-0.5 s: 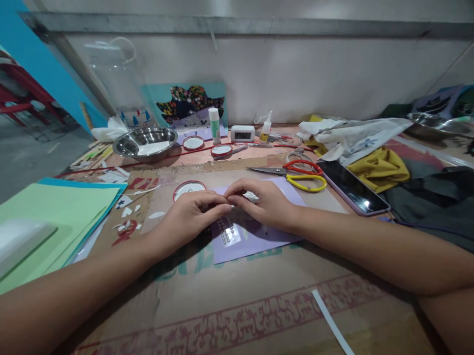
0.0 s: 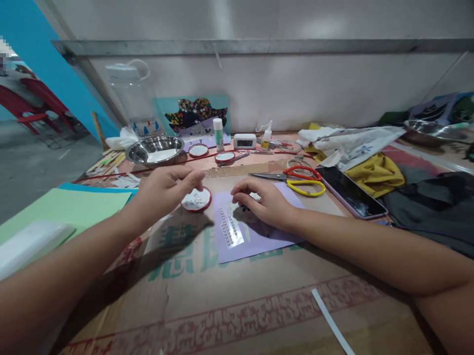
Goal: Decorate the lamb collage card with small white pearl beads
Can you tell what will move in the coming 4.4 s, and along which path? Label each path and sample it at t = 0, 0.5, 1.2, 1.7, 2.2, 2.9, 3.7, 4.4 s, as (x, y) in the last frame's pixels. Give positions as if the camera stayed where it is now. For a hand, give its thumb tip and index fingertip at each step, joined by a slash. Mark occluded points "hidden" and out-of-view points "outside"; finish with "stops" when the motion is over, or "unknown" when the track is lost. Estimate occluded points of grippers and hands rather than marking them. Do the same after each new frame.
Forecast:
right hand: (236, 196)/(232, 197) (235, 198)/(232, 199) (234, 203)/(230, 206) (232, 214)/(230, 216) (230, 219)/(227, 221) (233, 219)/(232, 221) (230, 216)/(234, 219) (230, 215)/(232, 216)

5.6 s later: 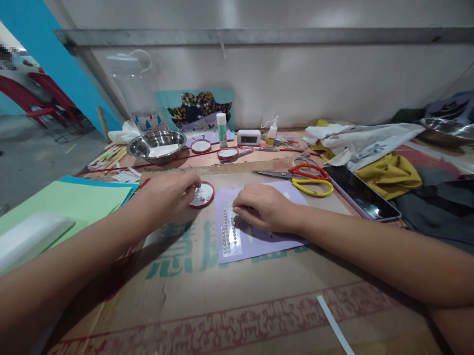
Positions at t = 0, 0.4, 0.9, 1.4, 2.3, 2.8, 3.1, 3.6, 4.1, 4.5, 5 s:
left hand: (194, 189)/(196, 190) (202, 189)/(209, 184) (228, 204)/(229, 212) (229, 213)/(232, 219) (230, 208)/(233, 213) (230, 210)/(232, 217) (227, 212)/(228, 222) (226, 212)/(230, 221) (229, 209)/(231, 217) (230, 212)/(233, 217) (226, 212)/(232, 220)

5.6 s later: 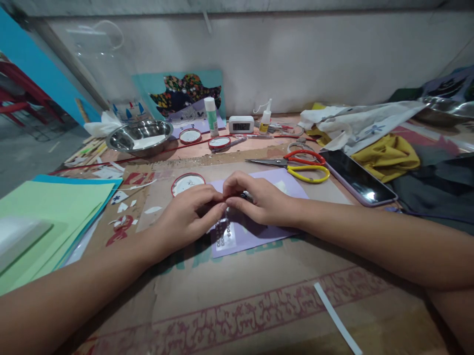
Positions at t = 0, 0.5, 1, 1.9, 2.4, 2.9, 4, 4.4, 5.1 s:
left hand: (223, 204)/(226, 209) (220, 204)/(224, 212) (218, 203)/(221, 213) (222, 201)/(224, 210) (218, 199)/(222, 208) (219, 201)/(224, 209) (224, 200)/(227, 206) (222, 198)/(225, 206) (219, 202)/(217, 214)

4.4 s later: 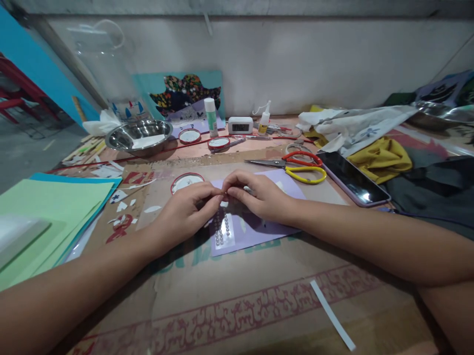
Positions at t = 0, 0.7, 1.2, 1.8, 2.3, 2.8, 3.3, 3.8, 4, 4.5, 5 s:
left hand: (221, 197)/(225, 206) (219, 202)/(216, 213) (217, 193)/(224, 199) (218, 193)/(226, 200) (193, 167)/(195, 173) (160, 147)/(160, 157) (174, 168)/(168, 170) unknown
right hand: (230, 191)/(225, 194) (223, 203)/(224, 199) (228, 190)/(224, 188) (229, 189)/(223, 191) (233, 189)/(226, 190) (234, 191)/(226, 192) (231, 193)/(224, 195) (231, 195)/(224, 195) (231, 196)/(223, 196) (230, 189)/(227, 191) (222, 204)/(223, 207)

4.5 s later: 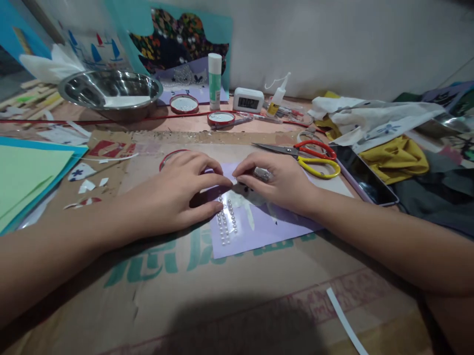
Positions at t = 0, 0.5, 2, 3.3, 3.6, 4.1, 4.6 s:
left hand: (223, 205)/(232, 189) (225, 207)/(229, 189) (226, 202)/(230, 186) (155, 135)/(170, 120) (157, 137)/(179, 124) (184, 162)/(182, 170) (188, 164)/(188, 169)
right hand: (239, 177)/(234, 179) (229, 194)/(227, 198) (237, 200)/(233, 205) (238, 187)/(232, 191) (238, 191)/(232, 194) (237, 191)/(231, 195) (236, 194)/(230, 198)

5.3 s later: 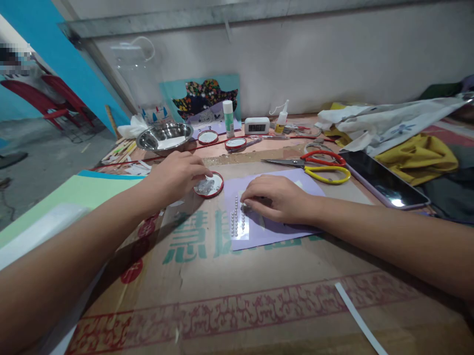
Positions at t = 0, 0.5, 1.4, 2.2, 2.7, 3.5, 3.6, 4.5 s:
left hand: (204, 174)/(211, 178) (211, 180)/(207, 184) (243, 196)/(244, 200) (243, 199)/(244, 203) (242, 205)/(242, 212) (240, 202)/(239, 214) (242, 202)/(242, 212) (237, 202)/(235, 215)
right hand: (246, 203)/(242, 207) (245, 204)/(242, 207) (247, 197)/(245, 197) (246, 201)/(244, 198) (246, 204)/(246, 202) (247, 202)/(244, 199) stops

